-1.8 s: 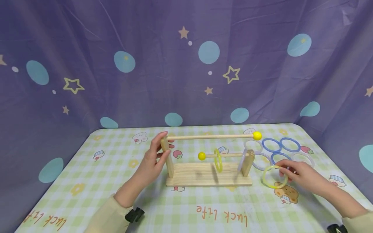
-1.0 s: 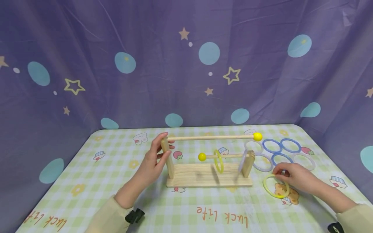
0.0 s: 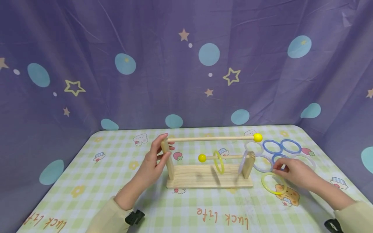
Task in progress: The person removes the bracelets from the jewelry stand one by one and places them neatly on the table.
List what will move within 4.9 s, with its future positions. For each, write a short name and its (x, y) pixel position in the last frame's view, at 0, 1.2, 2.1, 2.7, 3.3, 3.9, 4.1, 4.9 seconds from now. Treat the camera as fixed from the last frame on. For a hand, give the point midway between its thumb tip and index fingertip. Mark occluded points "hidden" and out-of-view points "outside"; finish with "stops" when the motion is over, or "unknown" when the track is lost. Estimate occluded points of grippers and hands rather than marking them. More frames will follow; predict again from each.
yellow bangle bracelet: (219, 162) (219, 162) (220, 164) (211, 164) (204, 162) (215, 171) (227, 171) (277, 169)
translucent lavender bangle bracelet: (242, 163) (238, 160) (231, 158) (227, 159) (224, 162) (220, 165) stops
right hand: (268, 172) (226, 172) (213, 173) (209, 172) (205, 169) (220, 168) (230, 167) (279, 163)

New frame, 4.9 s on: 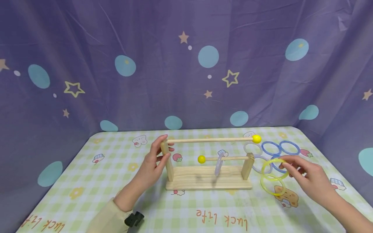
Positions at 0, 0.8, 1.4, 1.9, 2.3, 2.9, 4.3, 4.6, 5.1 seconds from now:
yellow bangle bracelet: (276, 170) (299, 177) (304, 184) (300, 186) (298, 185) stops
right hand: (278, 163) (298, 168) (298, 175) (293, 177) (290, 177) (288, 176) (246, 170) (234, 172) (219, 172)

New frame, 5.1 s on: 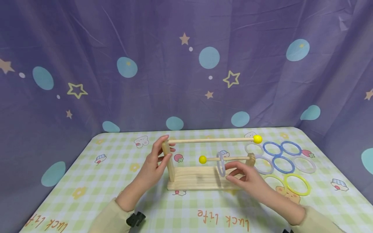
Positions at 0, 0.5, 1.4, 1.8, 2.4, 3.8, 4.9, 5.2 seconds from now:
translucent lavender bangle bracelet: (221, 166) (221, 166) (221, 167) (213, 167) (206, 166) (242, 176) (302, 171) (311, 174)
right hand: (220, 172) (218, 173) (218, 171) (212, 172) (203, 170) (246, 169) (305, 164) (312, 166)

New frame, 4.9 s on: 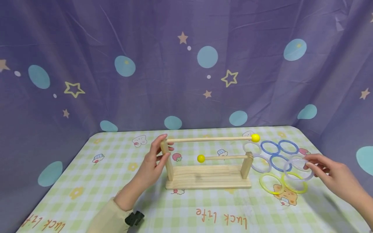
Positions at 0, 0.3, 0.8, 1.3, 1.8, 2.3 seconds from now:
translucent lavender bangle bracelet: (300, 169) (308, 172) (320, 180) (322, 184) (320, 184) (318, 182)
right hand: (302, 162) (309, 165) (317, 169) (315, 173) (312, 175) (309, 172)

